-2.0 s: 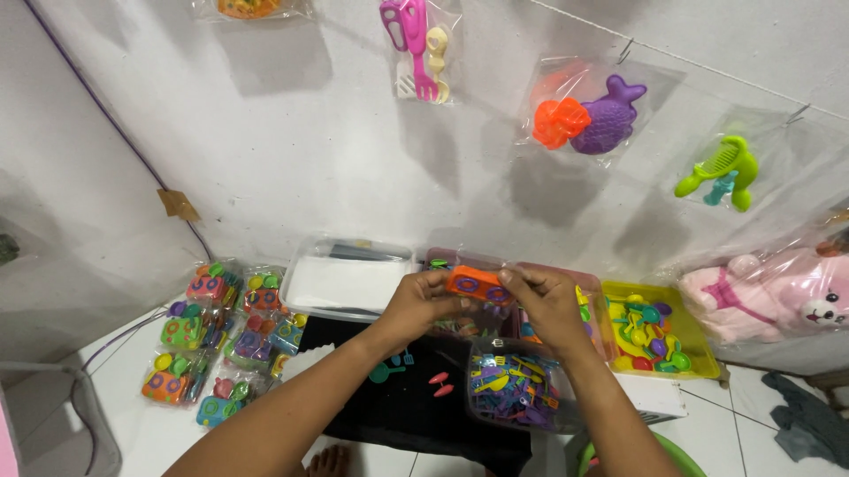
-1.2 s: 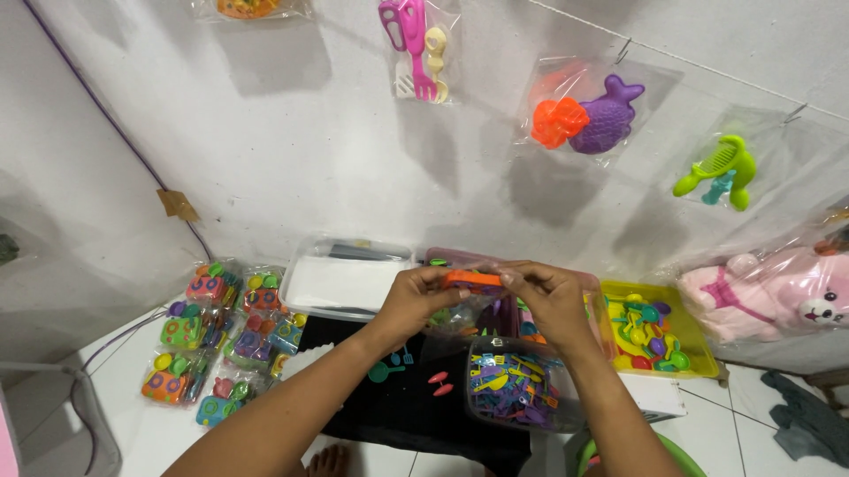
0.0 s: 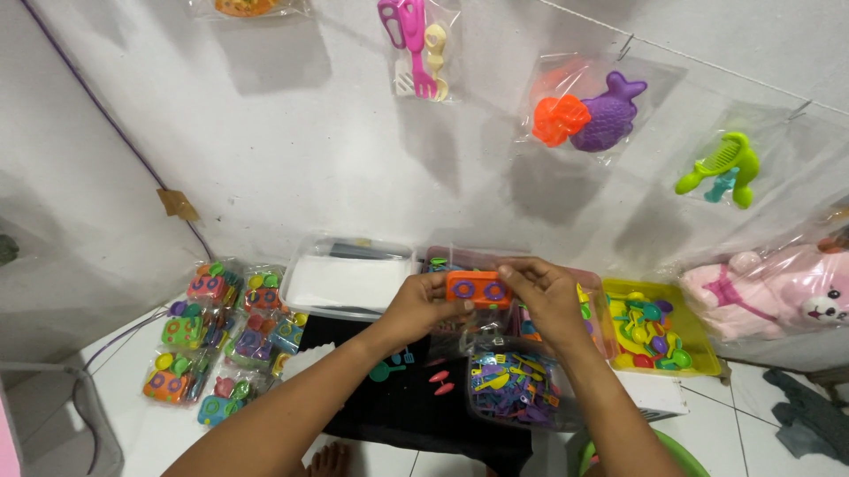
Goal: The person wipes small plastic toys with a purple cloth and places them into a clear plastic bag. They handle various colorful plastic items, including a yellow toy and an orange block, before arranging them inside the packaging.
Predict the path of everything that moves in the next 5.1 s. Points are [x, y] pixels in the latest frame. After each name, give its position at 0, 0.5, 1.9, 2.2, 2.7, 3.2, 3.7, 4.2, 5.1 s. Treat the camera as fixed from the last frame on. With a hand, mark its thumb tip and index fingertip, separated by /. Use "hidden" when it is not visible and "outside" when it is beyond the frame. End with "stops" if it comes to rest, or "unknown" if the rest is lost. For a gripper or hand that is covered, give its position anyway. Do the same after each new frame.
orange toy stove block: [478, 289] [482, 295] [473, 332] [484, 320] [468, 340] [420, 270] [414, 281] [413, 286] [436, 304]
clear plastic bag: [478, 315] [484, 308] [485, 289] [482, 276] [490, 304] [467, 253] [438, 251] [428, 257] [470, 286]
pair of small pink toy pieces: [440, 382] [440, 382] [440, 382] [440, 382] [440, 382] [440, 382] [434, 386] [430, 390] [479, 276]
left hand: [476, 302]/[472, 277] [481, 319]/[483, 294] [472, 326]/[475, 310] [484, 322]/[485, 296] [477, 311]/[490, 329] [413, 247]/[419, 247] [406, 246]/[412, 249] [402, 256]/[416, 252] [431, 269]/[440, 267]
right hand: [498, 268]/[500, 265] [510, 260]/[507, 262] [516, 261]/[512, 250] [501, 273]/[498, 271] [504, 293]/[497, 292] [524, 247]/[496, 247] [440, 388]/[429, 362] [432, 392]/[434, 381] [513, 273]/[495, 266]

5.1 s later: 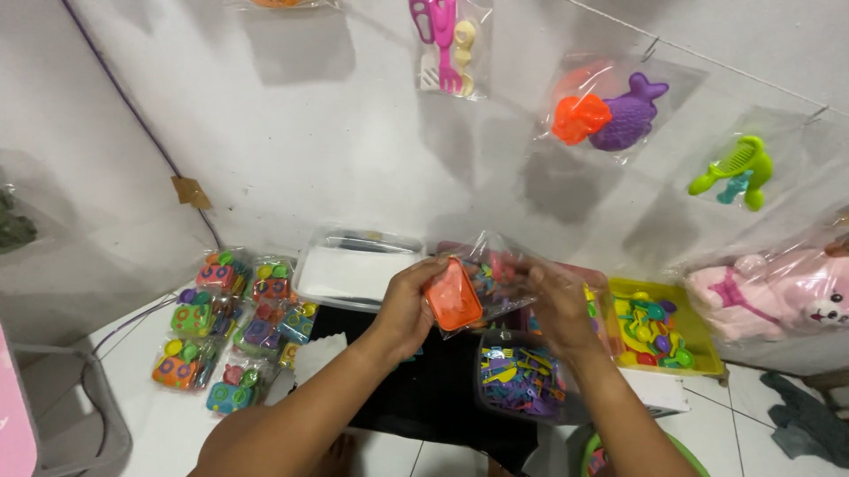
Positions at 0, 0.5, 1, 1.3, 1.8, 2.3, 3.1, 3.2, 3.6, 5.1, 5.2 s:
orange toy stove block: [452, 295] [502, 303] [484, 350] [466, 332] [437, 336] [444, 341] [456, 343] [458, 338] [468, 346] [479, 336] [478, 342]
clear plastic bag: [486, 278] [500, 290] [480, 311] [473, 298] [467, 299] [465, 306] [465, 306] [467, 305] [476, 307] [488, 291] [488, 291]
pair of small pink toy pieces: [499, 268] [491, 289] [483, 310] [495, 291] [520, 252] [498, 273] [486, 279] [487, 280] [490, 278] [495, 284] [493, 293]
left hand: [449, 260]/[457, 259] [481, 270]/[474, 267] [483, 266]/[489, 249] [473, 267]/[477, 249] [474, 284]/[472, 267] [476, 282]/[477, 267] [471, 269]/[474, 257] [475, 275]/[476, 252] [479, 307]/[485, 293] [481, 319]/[492, 303] [485, 318]/[491, 305]
right hand: [529, 267]/[511, 259] [505, 281]/[501, 286] [487, 300]/[485, 306] [484, 311]/[488, 274] [525, 267]/[525, 260] [509, 276]/[504, 277] [491, 292]/[491, 269] [494, 283]/[495, 268] [497, 280]/[499, 270] [505, 267]/[507, 256] [501, 270]/[503, 256]

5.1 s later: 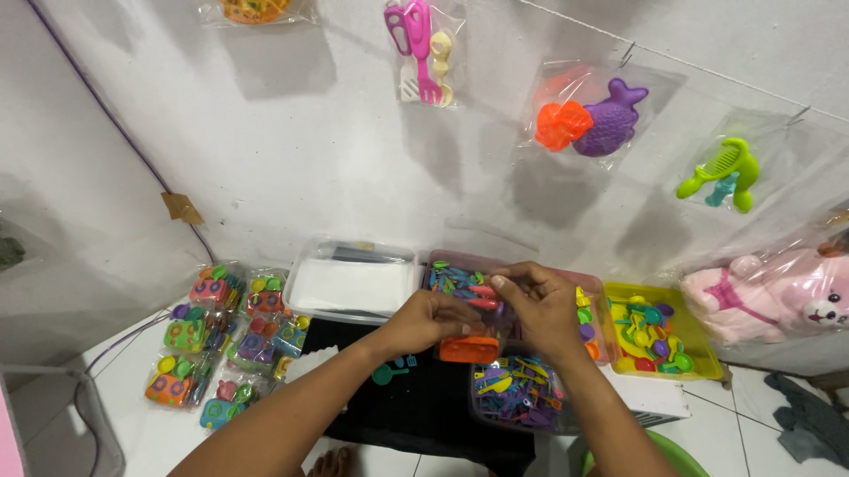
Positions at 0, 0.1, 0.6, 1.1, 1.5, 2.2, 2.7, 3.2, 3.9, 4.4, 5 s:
orange toy stove block: [470, 348] [468, 354] [473, 345] [471, 334] [472, 328] [461, 322] [463, 322] [462, 324] [466, 316] stops
clear plastic bag: [478, 302] [478, 302] [472, 302] [464, 284] [459, 260] [441, 246] [451, 235] [443, 235] [443, 243] [439, 242] [449, 249]
pair of small pink toy pieces: [483, 295] [480, 305] [474, 291] [471, 284] [471, 287] [458, 268] [470, 278] [466, 287] [470, 283] [469, 278] [467, 277]
left hand: [472, 330]/[482, 314] [475, 330]/[482, 315] [473, 317]/[473, 307] [469, 306]/[472, 294] [462, 290]/[465, 286] [452, 271]/[450, 266] [462, 279]/[457, 275] [455, 275]/[453, 266] [464, 286]/[461, 286] [471, 278]/[468, 287] [464, 278]/[469, 287]
right hand: [493, 278]/[495, 267] [489, 280]/[491, 266] [476, 299]/[481, 275] [482, 289]/[486, 272] [489, 282]/[489, 274] [466, 313]/[469, 281] [465, 305]/[468, 288] [467, 308]/[468, 290] [468, 303]/[475, 288] [479, 296]/[479, 279] [477, 291]/[479, 279]

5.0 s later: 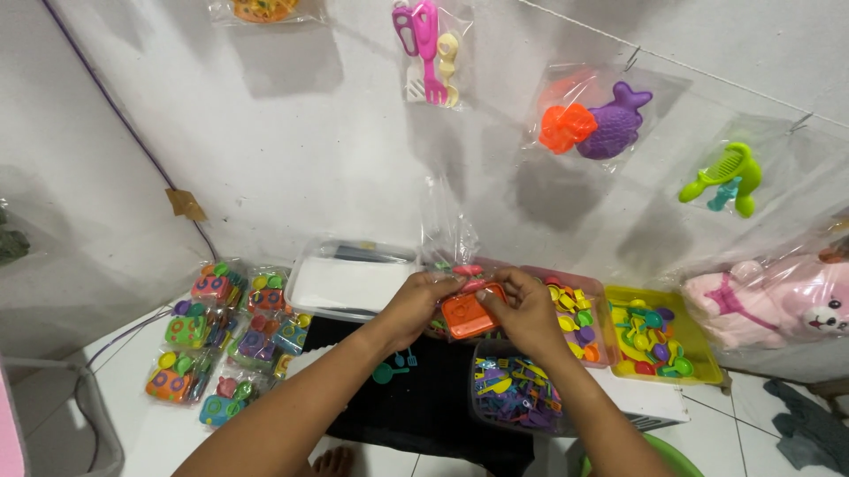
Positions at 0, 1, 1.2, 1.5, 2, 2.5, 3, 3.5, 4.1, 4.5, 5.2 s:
clear plastic bag: [452, 249] [438, 241] [435, 241] [436, 244] [441, 246] [439, 244] [441, 244] [435, 242] [440, 245] [451, 262] [458, 270]
left hand: [467, 279]/[471, 287] [468, 277]/[471, 283] [473, 274]/[473, 280] [477, 278]/[475, 284] [483, 281]/[477, 287] [487, 284]/[479, 282] [472, 270]/[467, 271] [465, 258]/[466, 268] [473, 268]/[468, 272] [479, 274]/[476, 277] [478, 271]/[475, 278]
right hand: [479, 292]/[482, 280] [480, 293]/[482, 274] [478, 294]/[483, 274] [480, 294]/[485, 275] [478, 295]/[481, 273] [483, 293]/[485, 273] [481, 291]/[485, 268] [488, 280]/[484, 269] stops

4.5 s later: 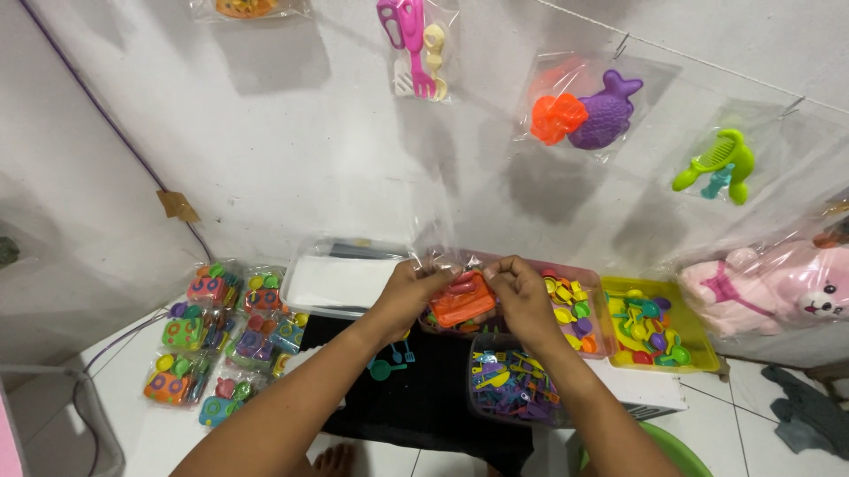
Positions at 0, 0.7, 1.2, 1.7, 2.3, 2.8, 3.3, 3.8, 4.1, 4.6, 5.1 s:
orange toy stove block: [463, 303] [462, 306] [459, 307] [460, 302] [460, 300] [464, 310] [462, 311] [387, 291] [386, 301] [401, 307] [403, 317]
clear plastic bag: [444, 257] [452, 265] [451, 264] [456, 265] [453, 236] [476, 253] [464, 266] [399, 268] [400, 263] [417, 271] [415, 284]
left hand: [472, 268]/[469, 272] [471, 266]/[468, 272] [468, 271]/[461, 269] [478, 268]/[462, 265] [463, 275]/[462, 280] [457, 307]/[464, 289] [448, 272]/[454, 253] [407, 242]/[414, 233] [399, 236]/[408, 222] [417, 247]/[430, 231] [412, 243]/[426, 231]
right hand: [488, 272]/[485, 272] [488, 272]/[485, 272] [485, 274]/[483, 269] [484, 269]/[481, 264] [476, 279]/[481, 267] [494, 267]/[499, 261] [476, 279]/[478, 270] [426, 326]/[423, 321] [374, 352]/[375, 349] [350, 343]/[355, 352] [373, 359]/[362, 355]

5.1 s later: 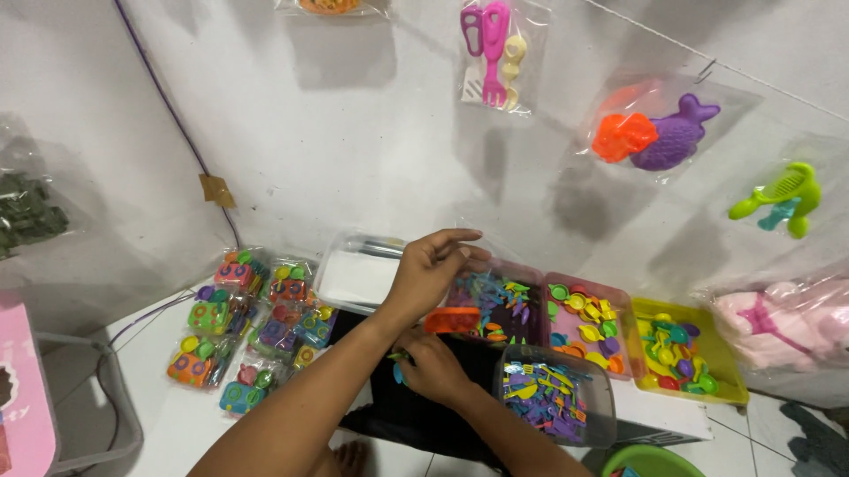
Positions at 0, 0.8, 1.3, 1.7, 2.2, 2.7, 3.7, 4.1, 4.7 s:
orange toy stove block: [452, 321] [473, 343] [472, 339] [462, 354] [475, 356] [486, 360] [497, 357] [506, 335] [510, 343]
clear plastic bag: [467, 289] [499, 304] [499, 309] [489, 318] [511, 323] [503, 326] [511, 320] [514, 305] [515, 308]
small green toy pieces: [397, 355] [522, 315] [535, 288] [600, 260] [534, 286] [527, 293] [513, 287] [514, 283] [510, 278]
left hand: [467, 248]/[481, 237] [490, 286]/[506, 266] [493, 281]/[503, 277] [501, 290]/[508, 286] [516, 304]/[527, 300] [517, 292]/[528, 290] [511, 317]/[514, 307] [510, 317]/[516, 303] [502, 318]/[517, 303]
right hand: [405, 359]/[395, 354] [547, 294]/[518, 298] [530, 288]/[534, 285] [598, 274]/[608, 271] [542, 295]/[544, 279] [523, 303]/[522, 280] [537, 287]/[544, 269] [537, 285]/[538, 278] [531, 286]/[532, 274]

